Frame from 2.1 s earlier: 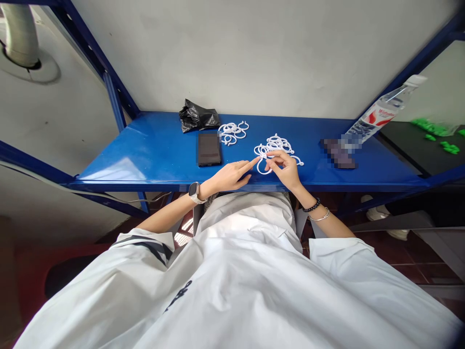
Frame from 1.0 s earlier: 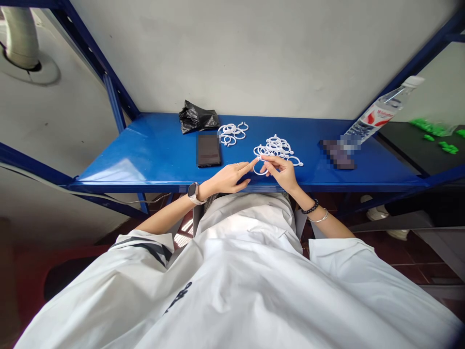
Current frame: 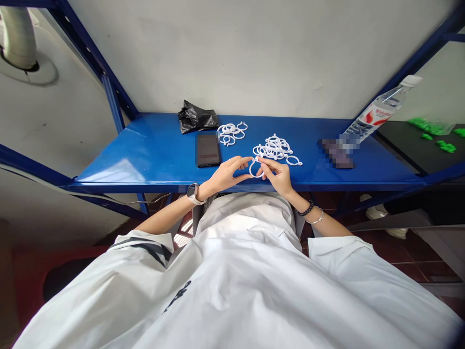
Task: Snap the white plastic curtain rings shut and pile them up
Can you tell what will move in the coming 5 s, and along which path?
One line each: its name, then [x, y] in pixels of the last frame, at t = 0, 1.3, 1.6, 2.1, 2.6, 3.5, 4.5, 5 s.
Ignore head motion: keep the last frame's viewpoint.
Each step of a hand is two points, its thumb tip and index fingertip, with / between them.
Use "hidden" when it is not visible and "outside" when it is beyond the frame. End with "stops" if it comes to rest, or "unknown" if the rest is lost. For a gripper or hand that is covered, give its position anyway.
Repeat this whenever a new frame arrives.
right hand: [261, 165]/[254, 159] [254, 177]/[250, 157] stops

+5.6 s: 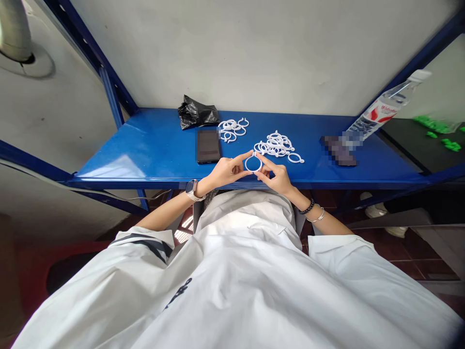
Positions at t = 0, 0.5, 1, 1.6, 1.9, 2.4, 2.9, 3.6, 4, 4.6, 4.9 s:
left hand: [251, 174]/[254, 152] [251, 174]/[254, 152] [252, 175]/[254, 153] [249, 179]/[258, 162] [248, 179]/[260, 165] [252, 181]/[260, 165] [250, 180]/[258, 166] [252, 177]/[256, 163] [253, 174]/[254, 159] [253, 174]/[251, 161] [255, 176]/[249, 163]
right hand: [255, 173]/[253, 151] [255, 173]/[252, 152] [256, 173]/[252, 154] [258, 166]/[258, 164] [256, 167]/[258, 165] [257, 167]/[256, 166] stops

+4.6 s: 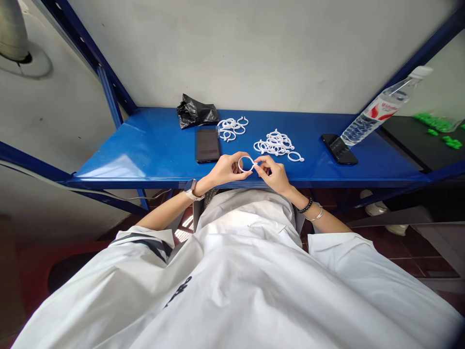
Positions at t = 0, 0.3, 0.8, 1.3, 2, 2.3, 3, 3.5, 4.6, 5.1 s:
right hand: [254, 167]/[254, 164] [254, 166]/[253, 165] [254, 168]/[252, 166] [254, 168]/[253, 171] [254, 169]/[253, 170] [253, 169]/[251, 166] [253, 169]/[250, 167] [254, 169]/[250, 169] [254, 170]/[254, 175] [254, 170]/[256, 176]

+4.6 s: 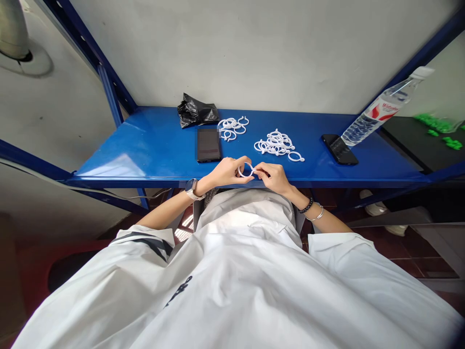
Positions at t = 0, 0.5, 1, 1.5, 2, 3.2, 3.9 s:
left hand: [255, 178]/[250, 167] [254, 178]/[251, 167] [255, 178]/[251, 167] [256, 180]/[252, 167] [256, 180]/[252, 168] [254, 178]/[253, 167] [255, 174]/[254, 157]

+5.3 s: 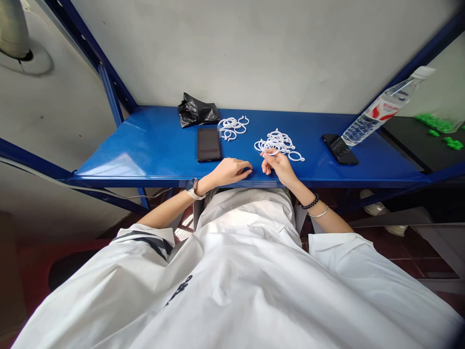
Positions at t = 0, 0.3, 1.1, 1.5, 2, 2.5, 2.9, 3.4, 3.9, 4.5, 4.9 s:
white plastic curtain ring: [271, 152] [273, 149] [265, 160] stops
white plastic curtain ring: [230, 135] [230, 135] [230, 135] [236, 132] [239, 147] [242, 158] [244, 161] [246, 164] [243, 166] stops
left hand: [251, 170]/[250, 171] [251, 171]/[250, 172] [248, 170]/[251, 167] [243, 144]/[250, 135] [241, 158]/[243, 157] [239, 164]/[242, 167] [243, 161]/[236, 160] [245, 162]/[238, 161] [250, 177]/[254, 162] stops
right hand: [264, 153]/[262, 156] [273, 146]/[267, 151] [251, 172]/[248, 173] [251, 172]/[247, 171] [251, 172]/[248, 172] [252, 172]/[247, 172] [252, 172]/[249, 173] [249, 173]/[251, 174] [252, 171]/[252, 175] stops

